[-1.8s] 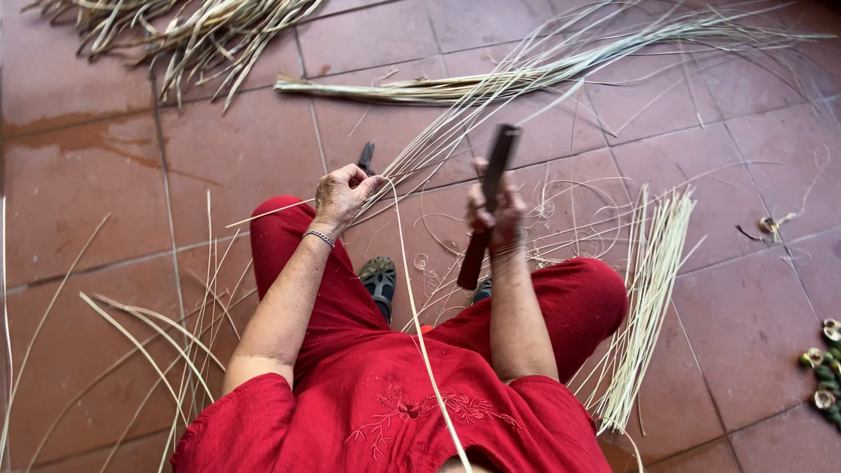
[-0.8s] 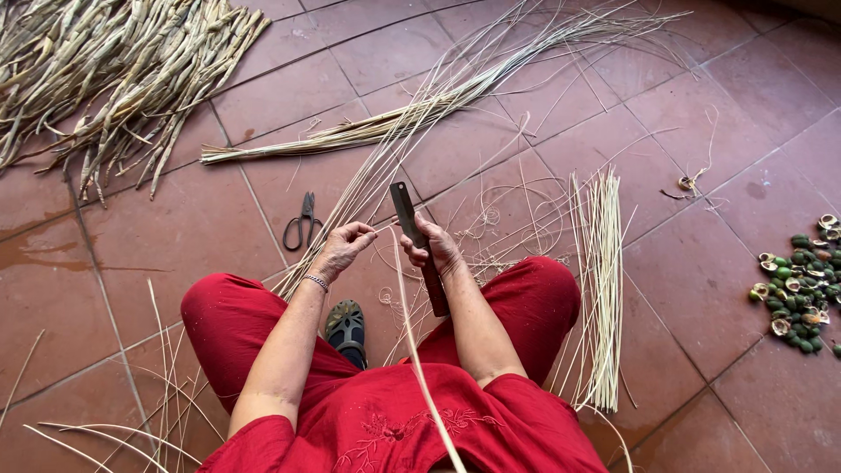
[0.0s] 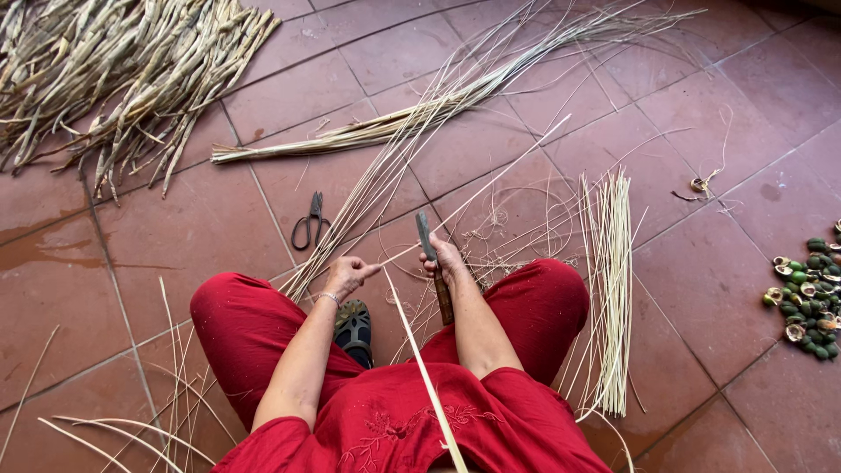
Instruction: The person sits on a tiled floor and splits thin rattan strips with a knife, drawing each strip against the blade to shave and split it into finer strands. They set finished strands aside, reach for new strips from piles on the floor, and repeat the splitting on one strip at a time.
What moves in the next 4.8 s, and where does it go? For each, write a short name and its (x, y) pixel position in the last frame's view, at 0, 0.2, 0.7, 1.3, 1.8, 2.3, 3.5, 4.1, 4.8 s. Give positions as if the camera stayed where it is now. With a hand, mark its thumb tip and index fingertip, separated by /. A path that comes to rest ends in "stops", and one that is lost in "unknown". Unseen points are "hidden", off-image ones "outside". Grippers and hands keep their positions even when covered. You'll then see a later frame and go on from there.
knife with wooden handle: (434, 265) (437, 270) (441, 275) (420, 249) (398, 251) (402, 268) (413, 260) (379, 296) (371, 296)
thin rattan strip: (401, 254) (403, 259) (403, 266) (436, 199) (399, 213) (423, 202) hidden (350, 247) (328, 289)
left hand: (397, 255)/(383, 267) (398, 260)/(383, 271) (392, 265)/(379, 271) (391, 221)/(391, 226) (376, 225)/(378, 231) (401, 224)/(397, 197) (323, 209)/(328, 211) (262, 309)/(267, 305) (188, 401)/(189, 388)
right hand: (419, 210)/(402, 227) (425, 214)/(414, 234) (435, 219)/(421, 240) (421, 196)/(386, 206) (401, 215)/(373, 224) (388, 235)/(377, 246) (420, 243)/(392, 230) (377, 273)/(344, 277) (358, 267)/(330, 283)

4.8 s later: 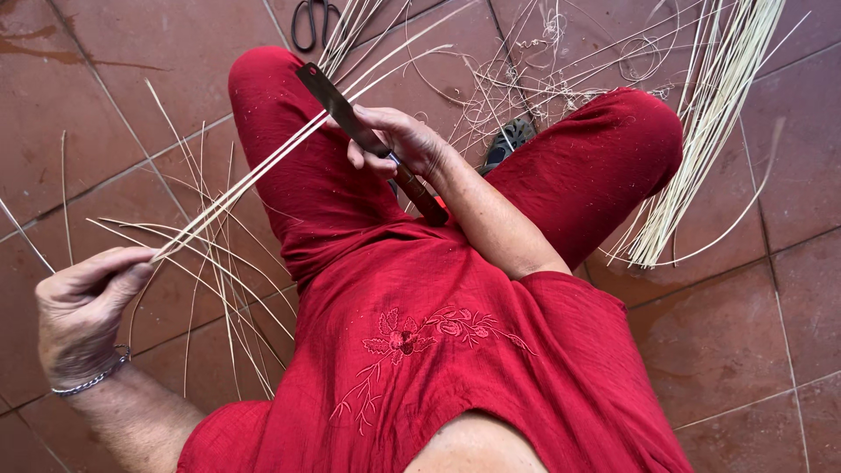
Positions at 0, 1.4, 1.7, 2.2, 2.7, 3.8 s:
knife with wooden handle: (372, 142) (427, 103) (405, 116) (495, 81) (480, 81) (488, 80)
thin rattan strip: (309, 127) (375, 97) (434, 71) (390, 83) (357, 99) (321, 100)
right hand: (349, 95)/(312, 118) (434, 47)/(388, 73) (416, 72)/(368, 96) (531, 20)/(470, 31) (508, 27)/(457, 33) (526, 24)/(475, 16)

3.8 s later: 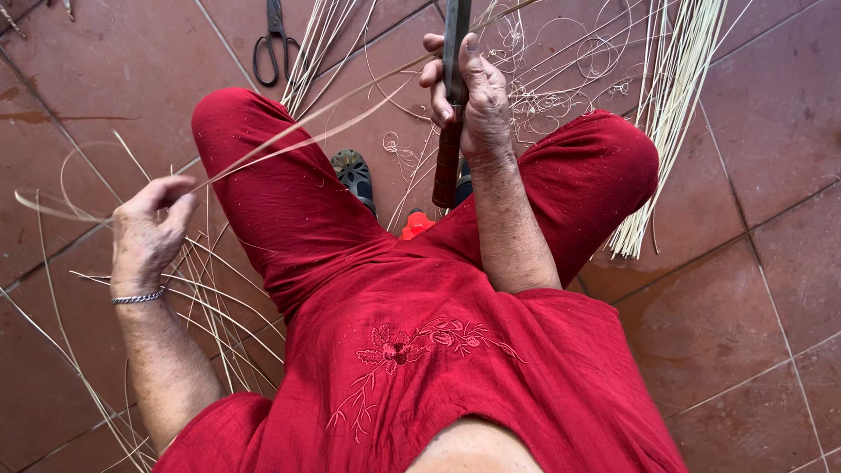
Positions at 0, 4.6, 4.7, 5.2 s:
knife with wooden handle: (452, 95) (514, 37) (506, 34) (446, 57)
left hand: (194, 196)/(192, 181) (178, 163)/(184, 161) (193, 144)/(197, 145) (227, 103)/(223, 98)
right hand: (480, 41)/(432, 37) outside outside (433, 39)/(445, 23)

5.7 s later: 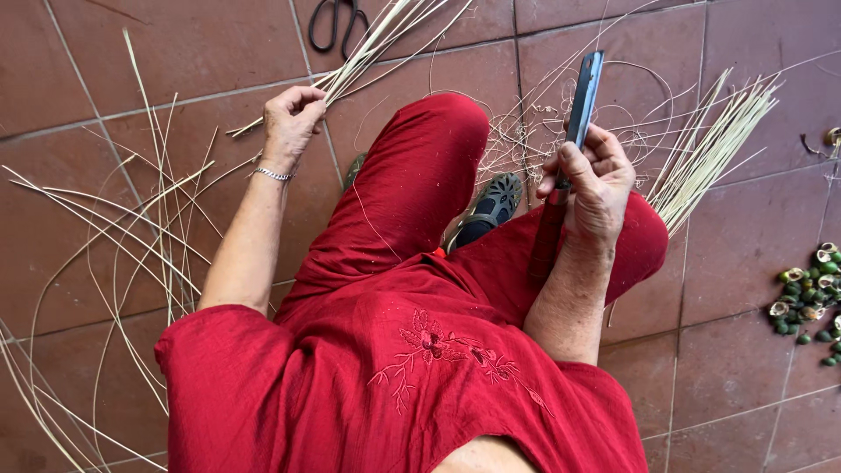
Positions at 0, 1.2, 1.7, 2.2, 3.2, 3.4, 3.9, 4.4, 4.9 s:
knife with wooden handle: (566, 164) (544, 185) (483, 170) (531, 171) (584, 164) (588, 162) (591, 161) (582, 162) (556, 165)
thin rattan strip: (361, 55) (396, 67) (471, 125) (471, 131) (535, 123) (544, 122) (554, 134) (529, 121) (535, 131)
left hand: (331, 88)/(333, 81) (339, 112)/(344, 107) (363, 187)/(371, 178) (342, 196)/(345, 192) (331, 157)/(328, 158) (316, 147)/(328, 146) (445, 185)/(448, 178) (401, 179)/(404, 173) (497, 164)/(494, 159)
right hand: (567, 145)/(572, 126) (549, 158)/(552, 122) (486, 150)/(483, 101) (539, 130)/(528, 87) (637, 104)/(618, 100) (647, 105)/(628, 104) (646, 104)/(631, 105) (637, 102)/(622, 100) (591, 107)/(573, 112)

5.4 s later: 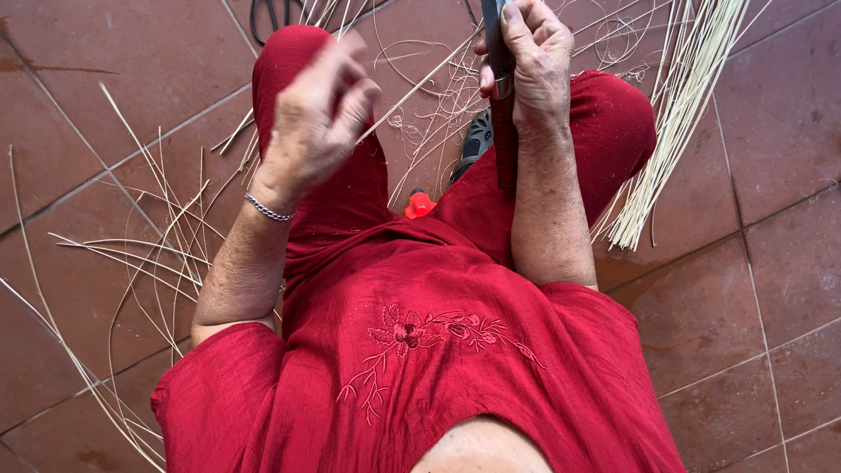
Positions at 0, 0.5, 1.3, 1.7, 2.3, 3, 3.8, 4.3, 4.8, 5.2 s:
knife with wooden handle: (501, 85) (425, 120) (427, 125) (441, 112) (453, 95) (472, 80) (403, 123) (425, 100) (443, 85) (394, 135)
thin rattan strip: (447, 59) (446, 51) (449, 58) (449, 60) (419, 93) (387, 104) (418, 47) (394, 100) (379, 111) (399, 70)
left hand: (369, 89)/(362, 57) (387, 112)/(400, 106) (385, 138)/(391, 122) (366, 161)/(371, 147) (329, 210)/(333, 192) (234, 247)/(236, 231) (364, 129)/(363, 126) (340, 171)/(340, 166) (286, 210)/(290, 197) (356, 141)/(360, 129)
right hand: (516, 7)/(500, 17) (430, 102)/(416, 80) (425, 108)/(420, 98) (438, 94)/(435, 81) (451, 71)/(450, 60) (466, 42)/(470, 27) (392, 103)/(390, 93) (419, 77)/(421, 68) (440, 54)/(446, 42) (387, 107)/(386, 94)

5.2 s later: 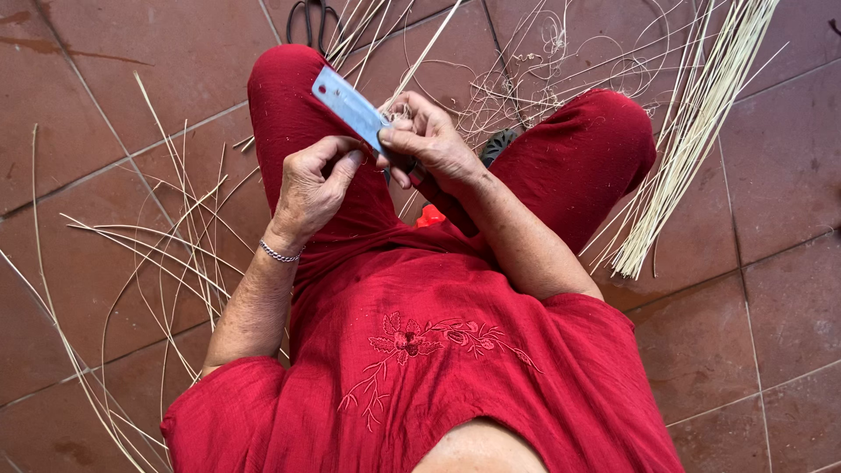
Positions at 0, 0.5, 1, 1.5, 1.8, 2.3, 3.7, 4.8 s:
knife with wooden handle: (394, 151) (429, 117) (443, 112) (464, 104) (429, 127) (422, 129) (464, 116) (471, 107)
thin rattan strip: (401, 89) (368, 143) (325, 173) (364, 151) (388, 120) (380, 137) (342, 165) (358, 137)
left hand: (358, 156)/(362, 145) (304, 213)/(312, 203) (258, 234)/(264, 221) (329, 182)/(343, 168) (370, 140)/(379, 129) (367, 156)/(373, 139) (314, 187)/(313, 178) (320, 166)/(314, 132)
right hand: (388, 124)/(388, 112) (427, 93)/(431, 81) (445, 82)/(450, 72) (463, 63)/(470, 52) (423, 108)/(416, 86) (420, 109)/(414, 102) (458, 89)/(457, 84) (473, 77)/(476, 72)

